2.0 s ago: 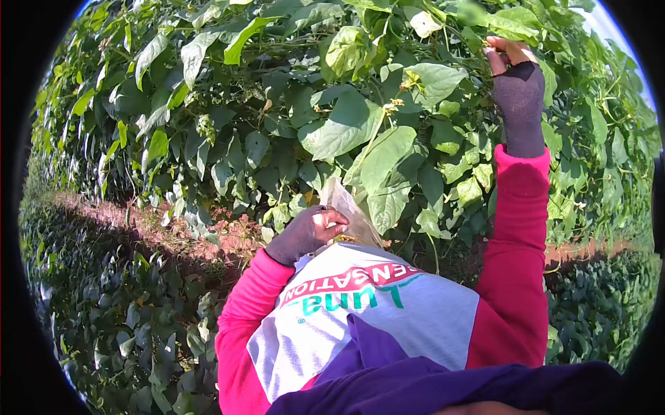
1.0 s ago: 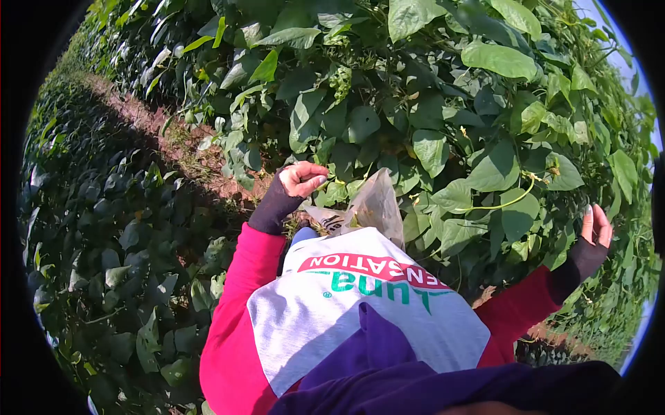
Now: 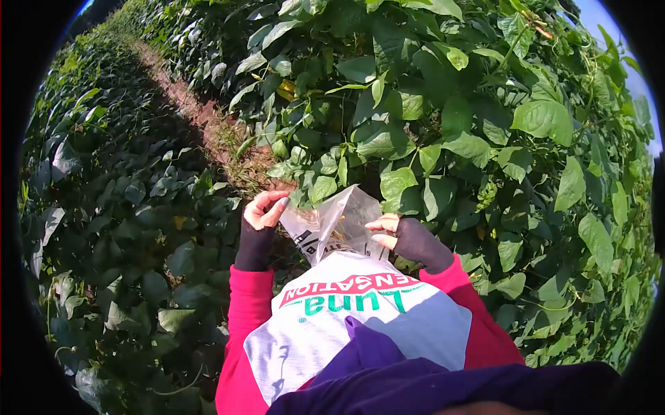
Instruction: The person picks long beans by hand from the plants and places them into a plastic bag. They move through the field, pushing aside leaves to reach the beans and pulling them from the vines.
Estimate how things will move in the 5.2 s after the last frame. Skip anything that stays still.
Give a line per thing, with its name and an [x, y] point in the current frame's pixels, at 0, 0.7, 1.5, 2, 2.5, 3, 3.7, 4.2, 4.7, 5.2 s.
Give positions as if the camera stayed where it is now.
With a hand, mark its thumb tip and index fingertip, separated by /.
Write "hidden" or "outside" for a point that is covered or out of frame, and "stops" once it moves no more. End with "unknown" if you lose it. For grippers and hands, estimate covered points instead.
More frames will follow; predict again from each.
clear plastic bag: [338, 223] [338, 223] [338, 223] [338, 223] [338, 223] [338, 223] [301, 141] [212, 89] stops
wilted bean blossom: [538, 25] [538, 25] [538, 25] [520, 21] [497, 16] [340, 46] hidden hidden hidden hidden
left hand: [287, 202]/[288, 197] [241, 104]/[250, 85] [256, 42]/[263, 29] [484, 6]/[498, 0] [478, 4]/[489, 10] [326, 40]/[331, 44] [284, 139]/[288, 136] [286, 129]/[283, 121] [222, 49]/[212, 46] [165, 74]/[161, 69]
right hand: [379, 239]/[371, 226] [320, 170]/[312, 160] [550, 48]/[569, 47] [520, 26]/[534, 21] [499, 14]/[500, 5] [523, 54]/[528, 43] [293, 151]/[290, 143] [367, 50]/[368, 39] [294, 19]/[278, 6] [221, 33]/[211, 24]

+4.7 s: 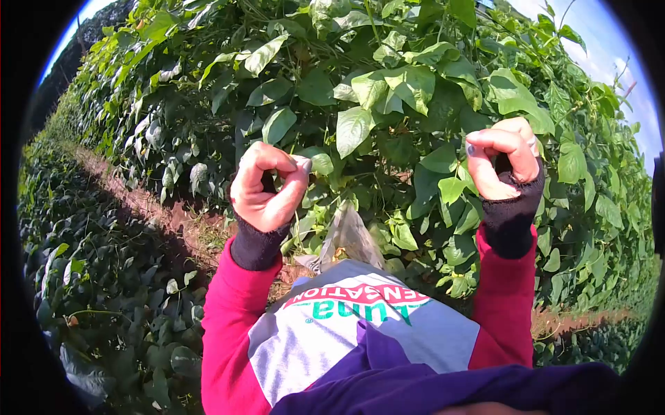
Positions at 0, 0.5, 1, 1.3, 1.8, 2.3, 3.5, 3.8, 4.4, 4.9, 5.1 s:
left hand: [299, 170]/[292, 171] [158, 205]/[151, 200] [123, 192]/[120, 186] [116, 85]/[114, 74] [135, 30]/[142, 22] [116, 70]/[120, 61] [134, 117]/[134, 105] [136, 122]/[136, 115] [130, 120]/[130, 112] [123, 131]/[123, 125] [123, 132]/[122, 128]
right hand: [477, 149]/[475, 134] [265, 138]/[242, 124] [171, 117]/[164, 112] [136, 17]/[132, 13] [133, 27]/[132, 20] [122, 36]/[123, 25] [141, 122]/[145, 110] [144, 122]/[146, 115] [141, 143]/[143, 132] [129, 133]/[128, 127] [130, 134]/[127, 129]

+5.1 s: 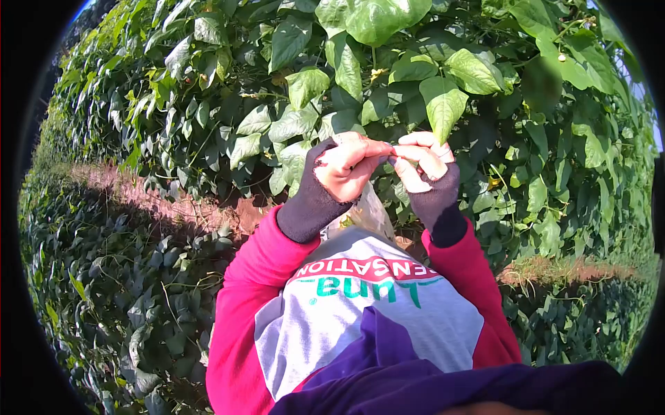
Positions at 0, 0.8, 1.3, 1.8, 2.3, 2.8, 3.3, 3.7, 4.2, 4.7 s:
left hand: [376, 158]/[387, 150] [313, 205]/[317, 195] [321, 217]/[328, 198] [333, 216]/[335, 205] [278, 152]/[276, 147] [255, 98]/[256, 85] [252, 149]/[255, 124] [344, 221]/[338, 223] [336, 170]/[342, 164] [281, 21]/[275, 12]
right hand: [397, 161]/[398, 153] [352, 209]/[342, 195] [355, 204]/[339, 179] [368, 199]/[363, 181] [358, 178]/[352, 166] [351, 184]/[346, 175] [360, 192]/[355, 181] [369, 193]/[365, 181] [410, 198]/[404, 182] [398, 202]/[392, 191]

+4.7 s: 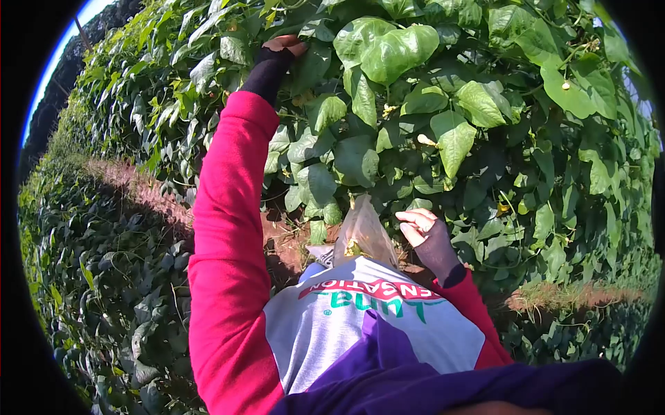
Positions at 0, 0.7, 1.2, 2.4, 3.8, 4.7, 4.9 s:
left hand: [301, 46]/[296, 36] [264, 146]/[267, 145] [238, 196]/[244, 196] [206, 152]/[212, 146] [233, 203]/[241, 202] [194, 174]/[192, 171] [197, 166]/[196, 162]
right hand: [405, 227]/[399, 216] [293, 200]/[290, 191] [238, 73]/[233, 66] [268, 30]/[271, 23] [224, 97]/[222, 88] [237, 204]/[240, 199] [228, 200]/[231, 197]

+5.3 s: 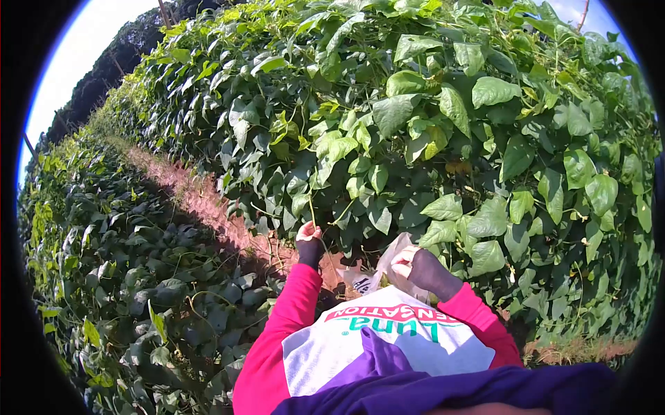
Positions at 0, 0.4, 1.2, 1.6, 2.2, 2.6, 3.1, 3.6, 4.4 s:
thin green bean stalk: [312, 207] [292, 203] [321, 228] [316, 213] [312, 201] [304, 203] [289, 201] [289, 204] hidden
left hand: [319, 227]/[314, 220] [301, 222]/[294, 214] [196, 173]/[198, 164] [296, 212]/[296, 206] [315, 216]/[315, 214] [298, 230]/[301, 225] [277, 221]/[281, 217] [276, 224]/[277, 224] [170, 50]/[150, 47]
right hand: [397, 269]/[398, 265] [383, 269]/[382, 266] [407, 267]/[404, 264] [416, 267]/[414, 263] [362, 253]/[360, 249] [330, 242]/[330, 240] [304, 236]/[304, 233] [296, 229]/[297, 228] [319, 228]/[318, 225]

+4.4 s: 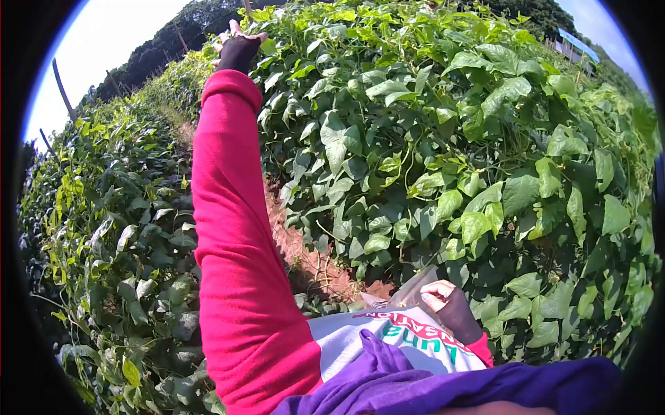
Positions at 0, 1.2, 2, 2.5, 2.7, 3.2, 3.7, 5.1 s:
left hand: [264, 37]/[236, 26] [402, 252]/[406, 241] [383, 239]/[383, 227] [327, 213]/[323, 203] [294, 178]/[289, 171] [294, 150]/[295, 142] [297, 184]/[306, 176] [300, 215]/[312, 211]
right hand: [426, 297]/[424, 293] [453, 314]/[452, 310] [456, 321]/[456, 315] [447, 315]/[446, 301] [436, 298]/[436, 287] [380, 254]/[382, 246] [405, 270]/[409, 264] [562, 344]/[564, 341]

